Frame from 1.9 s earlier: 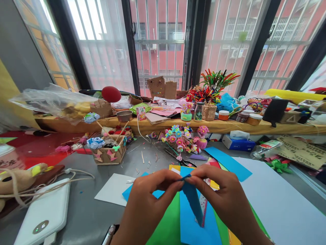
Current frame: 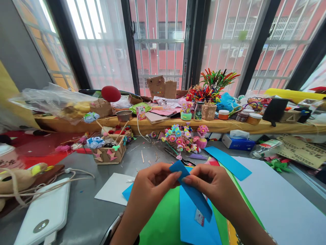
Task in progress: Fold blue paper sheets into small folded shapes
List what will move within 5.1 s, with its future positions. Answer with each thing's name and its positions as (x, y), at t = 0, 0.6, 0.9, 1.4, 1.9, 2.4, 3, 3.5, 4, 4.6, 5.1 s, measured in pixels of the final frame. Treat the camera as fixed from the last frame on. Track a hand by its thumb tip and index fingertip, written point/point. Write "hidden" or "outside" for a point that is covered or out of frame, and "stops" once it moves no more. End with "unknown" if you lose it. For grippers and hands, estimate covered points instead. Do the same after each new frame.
small blue paper rectangle: (192, 192) (186, 182) (182, 176) (181, 176) (181, 179) (182, 175) (181, 181) (188, 167) (184, 177) (178, 170) (183, 172)
left hand: (181, 175)/(181, 174) (176, 170)/(176, 174) (173, 168)/(172, 172) (175, 174)/(175, 166) (177, 182)/(179, 184) (174, 178)/(174, 182) (175, 182)/(177, 186) (153, 170)/(156, 172) (181, 179)/(183, 181) (170, 176)/(172, 177) (171, 177)/(175, 176)
right hand: (183, 178)/(188, 185) (183, 178)/(190, 188) (183, 178)/(188, 184) (188, 177)/(188, 181) (186, 179)/(178, 180) (192, 175)/(184, 175) (188, 179)/(185, 184) (203, 167)/(198, 171) (191, 178)/(186, 180) (202, 169)/(197, 163) (196, 172)/(191, 174)

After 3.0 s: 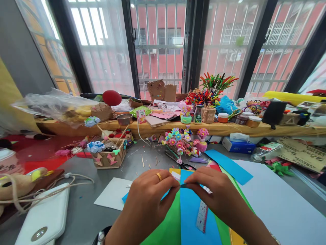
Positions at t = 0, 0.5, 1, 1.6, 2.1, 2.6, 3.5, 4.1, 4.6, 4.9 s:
small blue paper rectangle: (182, 186) (189, 172) (185, 182) (179, 175) (184, 177) (189, 168) (183, 179) (189, 169) (184, 181) (185, 177)
left hand: (176, 187)/(178, 191) (154, 175)/(157, 177) (182, 184)/(184, 186) (171, 181)/(173, 183) (172, 183)/(176, 181) (158, 168)/(160, 166) (175, 183)/(178, 184) (156, 172)/(159, 171) (179, 183)/(180, 185) (172, 180)/(174, 182)
right hand: (189, 184)/(186, 189) (203, 172)/(199, 175) (192, 183)/(187, 185) (203, 174)/(198, 168) (197, 176)/(192, 179) (196, 170)/(192, 173) (197, 174)/(191, 167) (200, 170)/(196, 174) (193, 182)/(186, 184) (201, 174)/(195, 176)

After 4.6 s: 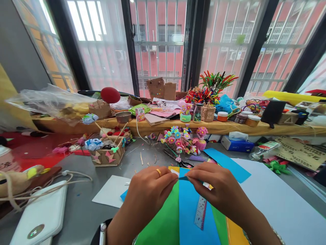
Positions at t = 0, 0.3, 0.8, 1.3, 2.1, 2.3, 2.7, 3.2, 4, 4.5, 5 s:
small blue paper rectangle: (183, 178) (184, 175) (183, 181) (182, 175) (182, 180) (179, 177) (187, 169) (182, 174) (179, 172) (180, 174) (169, 165)
left hand: (177, 181)/(179, 183) (171, 178)/(173, 180) (178, 183)/(180, 186) (169, 174)/(174, 166) (176, 182)/(179, 184) (170, 181)/(173, 182) (154, 170)/(159, 167) (171, 180)/(172, 182) (162, 176)/(166, 176) (171, 174)/(170, 166) (164, 170)/(166, 170)
right hand: (192, 179)/(185, 181) (200, 172)/(194, 174) (187, 181)/(184, 185) (193, 176)/(189, 179) (186, 181)/(181, 180) (189, 177)/(184, 179) (196, 171)/(190, 173) (197, 169)/(191, 170) (196, 169)/(191, 171) (193, 172)/(187, 175) (206, 160)/(201, 161)

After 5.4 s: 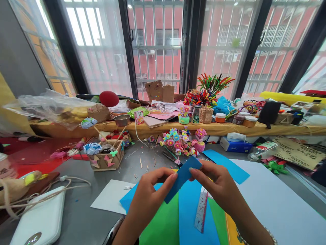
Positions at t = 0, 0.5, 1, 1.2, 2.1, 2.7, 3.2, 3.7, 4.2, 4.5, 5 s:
small blue paper rectangle: (182, 178) (181, 178) (184, 191) (184, 190) (184, 188) (184, 194) (179, 195) (180, 197) (179, 196) (178, 198) (172, 192)
left hand: (177, 174)/(180, 181) (186, 185)/(182, 166) (190, 187)/(183, 166) (191, 188)/(183, 167) (184, 184)/(180, 164) (182, 176)/(178, 181) (177, 171)/(177, 168) (176, 172)/(174, 183) (176, 173)/(176, 177) (175, 172)/(173, 182) (176, 173)/(176, 172)
right hand: (190, 170)/(191, 181) (188, 172)/(196, 185) (189, 172)/(189, 176) (186, 177)/(187, 174) (185, 174)/(184, 175) (188, 169)/(187, 163) (186, 170)/(186, 163) (189, 183)/(179, 174) (188, 180)/(178, 176) (188, 182)/(178, 176) (187, 179)/(176, 172)

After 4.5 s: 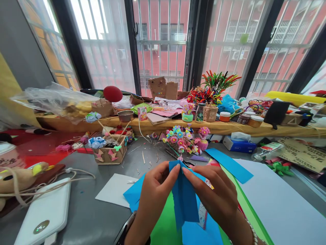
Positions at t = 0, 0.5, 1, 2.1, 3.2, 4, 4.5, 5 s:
small blue paper rectangle: (184, 194) (178, 188) (180, 198) (181, 202) (181, 200) (183, 190) (182, 199) (177, 201)
left hand: (182, 168)/(179, 178) (183, 169)/(182, 168) (190, 175)/(180, 158) (191, 182)/(183, 159) (190, 180)/(180, 162) (186, 177)/(179, 156) (184, 173)/(175, 158) (179, 171)/(167, 160)
right hand: (194, 179)/(184, 172) (193, 176)/(183, 168) (191, 170)/(190, 170) (187, 174)/(192, 182) (188, 177)/(188, 180) (189, 176)/(185, 179) (187, 181)/(186, 187) (183, 182)/(188, 191)

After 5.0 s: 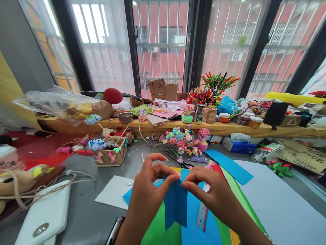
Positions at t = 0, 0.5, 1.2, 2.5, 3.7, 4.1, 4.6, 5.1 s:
small blue paper rectangle: (176, 203) (179, 210) (178, 214) (182, 148) (184, 169) (188, 176) (195, 180) (185, 164)
left hand: (178, 173)/(166, 161) (182, 175)/(170, 159) (186, 191)/(181, 164) (187, 173)/(179, 163) (183, 176)/(189, 174) (187, 181)/(194, 180) (195, 191)/(197, 198) (182, 173)/(180, 186)
right hand: (182, 183)/(186, 192) (184, 184)/(190, 194) (183, 183)/(190, 192) (196, 157)/(198, 163) (190, 172)/(193, 187) (195, 169)/(197, 181) (196, 163)/(200, 181) (210, 164)/(214, 150)

